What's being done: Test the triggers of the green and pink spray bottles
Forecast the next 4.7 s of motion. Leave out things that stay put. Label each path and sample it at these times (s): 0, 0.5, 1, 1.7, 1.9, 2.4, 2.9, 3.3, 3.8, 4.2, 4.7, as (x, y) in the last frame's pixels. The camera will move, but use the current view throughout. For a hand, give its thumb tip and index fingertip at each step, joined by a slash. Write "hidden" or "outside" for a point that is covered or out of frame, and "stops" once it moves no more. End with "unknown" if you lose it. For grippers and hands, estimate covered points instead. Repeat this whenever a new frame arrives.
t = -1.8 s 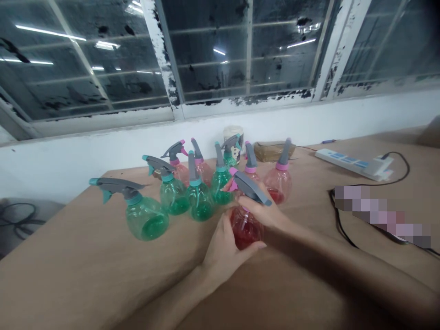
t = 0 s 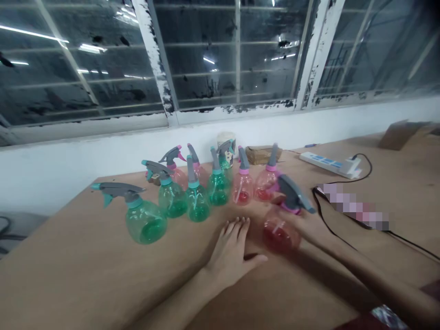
pink spray bottle with grey head: (283, 225) (291, 182) stops
pink spray bottle with grey head: (243, 183) (243, 183) (243, 183) (242, 184) (241, 183) (250, 208) (247, 219) (242, 217) (237, 212) stops
left hand: (266, 259)/(251, 221) (261, 252)/(253, 230) (260, 252)/(252, 230) (260, 251)/(252, 230) (259, 250)/(252, 231) (251, 237)/(233, 209) (258, 243)/(238, 210) (256, 239)/(232, 211) (249, 231)/(226, 205) stops
right hand: (274, 207)/(272, 205) (288, 164)/(294, 161) (291, 169)/(309, 152) (237, 182)/(248, 165) (232, 177)/(242, 167) (244, 210)/(246, 196) (244, 212)/(242, 185) (226, 194)/(224, 191) (222, 190)/(219, 187) stops

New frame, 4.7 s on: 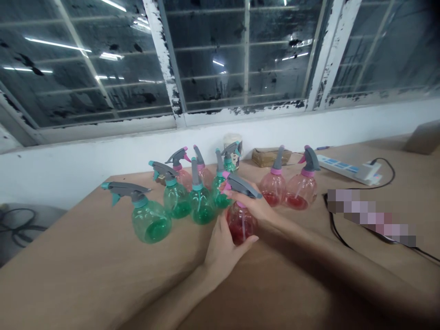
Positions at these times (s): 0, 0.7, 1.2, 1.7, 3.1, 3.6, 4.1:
right hand: (227, 192)/(225, 190) (227, 193)/(223, 188) (227, 196)/(224, 188) (228, 201)/(224, 187) (229, 193)/(235, 197) (231, 193)/(229, 192) (231, 197)/(229, 192)

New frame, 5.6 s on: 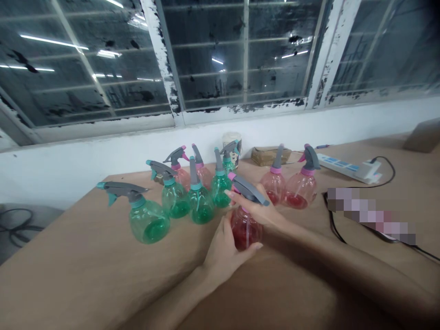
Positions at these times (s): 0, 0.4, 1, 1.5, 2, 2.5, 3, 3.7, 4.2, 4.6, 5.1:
right hand: (229, 196)/(232, 199) (229, 196)/(227, 194) (230, 198)/(228, 188) (230, 198)/(229, 191) (231, 197)/(232, 195) (233, 196)/(235, 196) (233, 197)/(231, 193) (232, 198)/(227, 186) (232, 195)/(229, 192) (231, 194)/(234, 198) (233, 194)/(231, 191)

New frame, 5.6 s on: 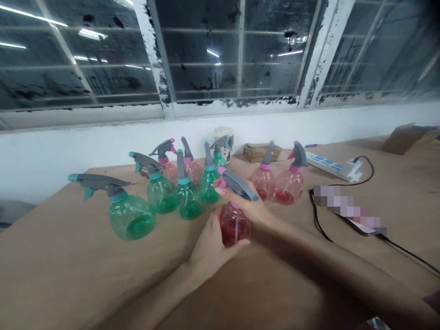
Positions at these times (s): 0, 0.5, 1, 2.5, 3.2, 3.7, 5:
pink spray bottle with grey head: (236, 217) (235, 216) (236, 209) (236, 184) stops
green spray bottle with grey head: (188, 193) (188, 193) (188, 193) (188, 193) (188, 193) (188, 193) (200, 218)
left hand: (245, 239)/(226, 206) (244, 239)/(223, 203) (236, 231)/(222, 212) (235, 236)/(245, 231) (236, 237)/(244, 238) (198, 212)/(202, 216) (217, 199)/(209, 197)
right hand: (220, 192)/(217, 187) (219, 189)/(218, 182) (227, 201)/(230, 197) (250, 215)/(235, 236) (247, 219)/(233, 239) (245, 225)/(238, 237) (223, 222)/(223, 221)

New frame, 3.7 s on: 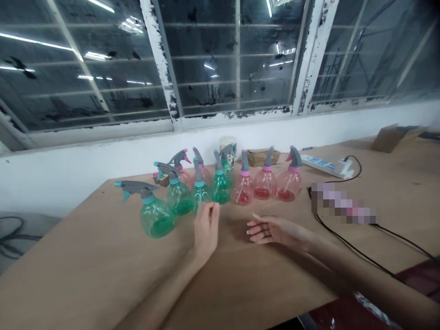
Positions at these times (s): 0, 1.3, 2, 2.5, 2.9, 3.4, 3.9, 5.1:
green spray bottle with grey head: (201, 193) (216, 214) (223, 218) stops
left hand: (216, 208)/(218, 212) (231, 195)/(224, 194) (231, 194)/(238, 186) (241, 196)/(241, 189) (234, 190)/(233, 194) (239, 189)/(239, 186) (238, 187)/(239, 184) (234, 186)/(233, 197)
right hand: (255, 217)/(249, 228) (234, 219)/(234, 218) (238, 230)/(228, 217) (240, 238)/(226, 217) (239, 227)/(226, 220) (238, 223)/(229, 219) stops

